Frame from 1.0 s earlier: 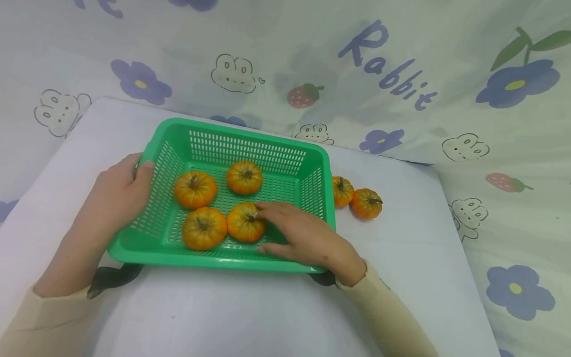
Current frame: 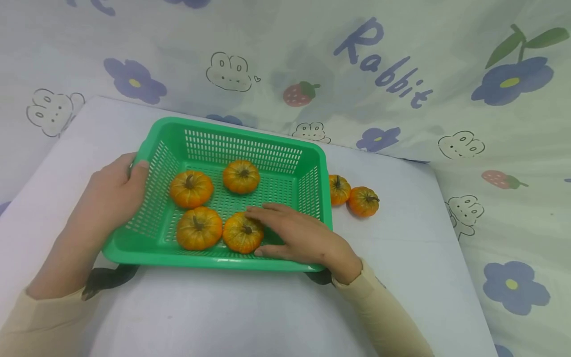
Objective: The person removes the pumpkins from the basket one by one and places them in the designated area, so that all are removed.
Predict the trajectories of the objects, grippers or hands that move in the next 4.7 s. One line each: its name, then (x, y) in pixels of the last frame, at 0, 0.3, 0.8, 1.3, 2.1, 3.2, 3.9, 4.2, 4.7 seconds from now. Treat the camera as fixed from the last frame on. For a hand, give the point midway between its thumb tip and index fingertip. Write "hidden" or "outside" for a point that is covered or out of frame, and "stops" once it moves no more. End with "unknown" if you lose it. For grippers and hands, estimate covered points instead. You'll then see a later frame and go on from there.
small orange pumpkin: (243, 233) (248, 233) (255, 234) (261, 232) (264, 231) (261, 229) stops

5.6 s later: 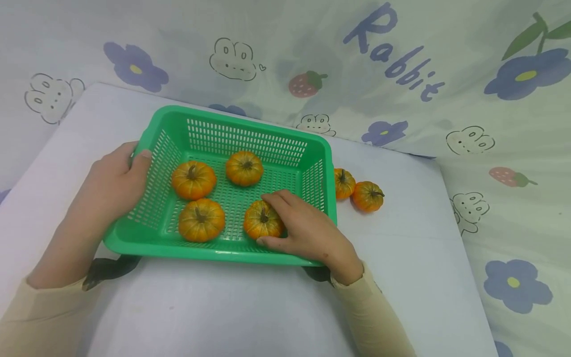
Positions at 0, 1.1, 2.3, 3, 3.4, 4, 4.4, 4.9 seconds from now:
small orange pumpkin: (263, 221) (263, 221) (278, 205) (387, 191) (408, 186) (407, 191) (402, 198) (398, 199)
right hand: (254, 221) (253, 221) (273, 203) (388, 185) (410, 183) (411, 187) (405, 194) (401, 196)

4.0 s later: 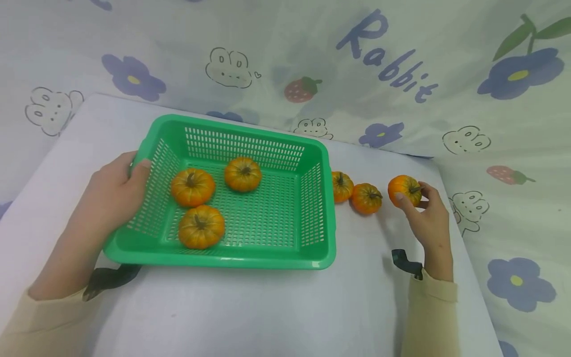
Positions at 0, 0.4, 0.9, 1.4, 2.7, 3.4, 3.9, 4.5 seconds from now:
small orange pumpkin: (404, 191) (399, 198) (396, 200) stops
right hand: (409, 187) (403, 194) (399, 196) (396, 195) (407, 185) (371, 179) (251, 167) (229, 181)

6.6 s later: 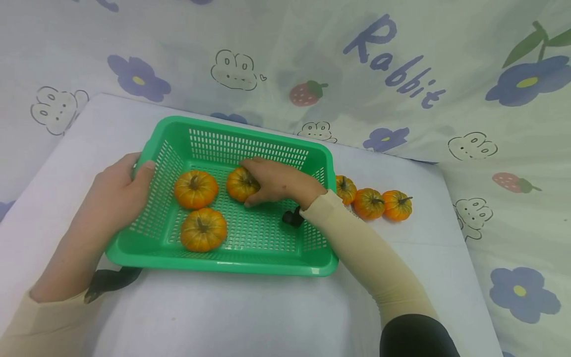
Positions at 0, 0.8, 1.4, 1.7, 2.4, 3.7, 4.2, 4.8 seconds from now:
small orange pumpkin: (244, 184) (243, 186) (244, 187) (243, 187) (243, 186) (240, 186) (237, 174) (247, 171)
right hand: (234, 187) (233, 187) (233, 188) (234, 187) (234, 189) (230, 188) (229, 173) (241, 171)

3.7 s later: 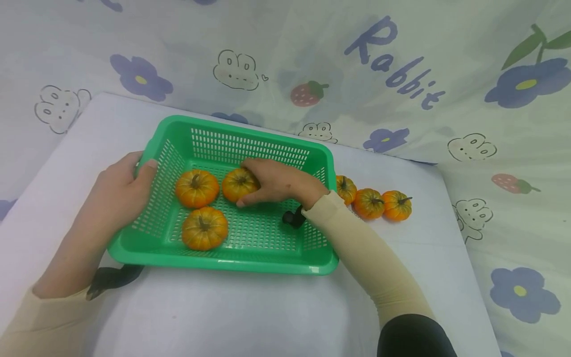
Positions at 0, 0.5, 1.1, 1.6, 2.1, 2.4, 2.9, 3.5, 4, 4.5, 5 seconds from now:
small orange pumpkin: (241, 185) (239, 173) (249, 170) (316, 196) (361, 215) (359, 226) (350, 227) (346, 227) stops
right hand: (231, 187) (231, 173) (243, 170) (314, 199) (359, 217) (358, 226) (348, 228) stops

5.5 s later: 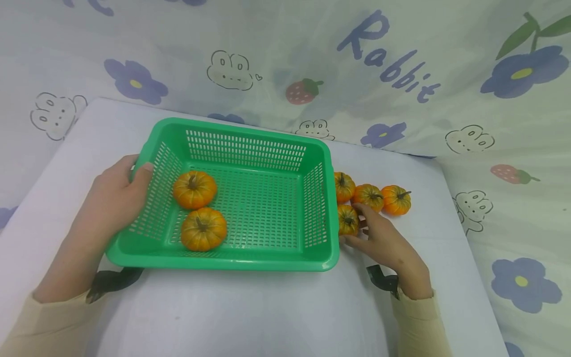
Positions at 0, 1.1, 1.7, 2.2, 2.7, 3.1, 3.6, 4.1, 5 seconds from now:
right hand: (343, 223) (353, 215) (317, 177) (225, 178) (180, 188) (182, 193) (186, 189) (187, 189) (189, 192)

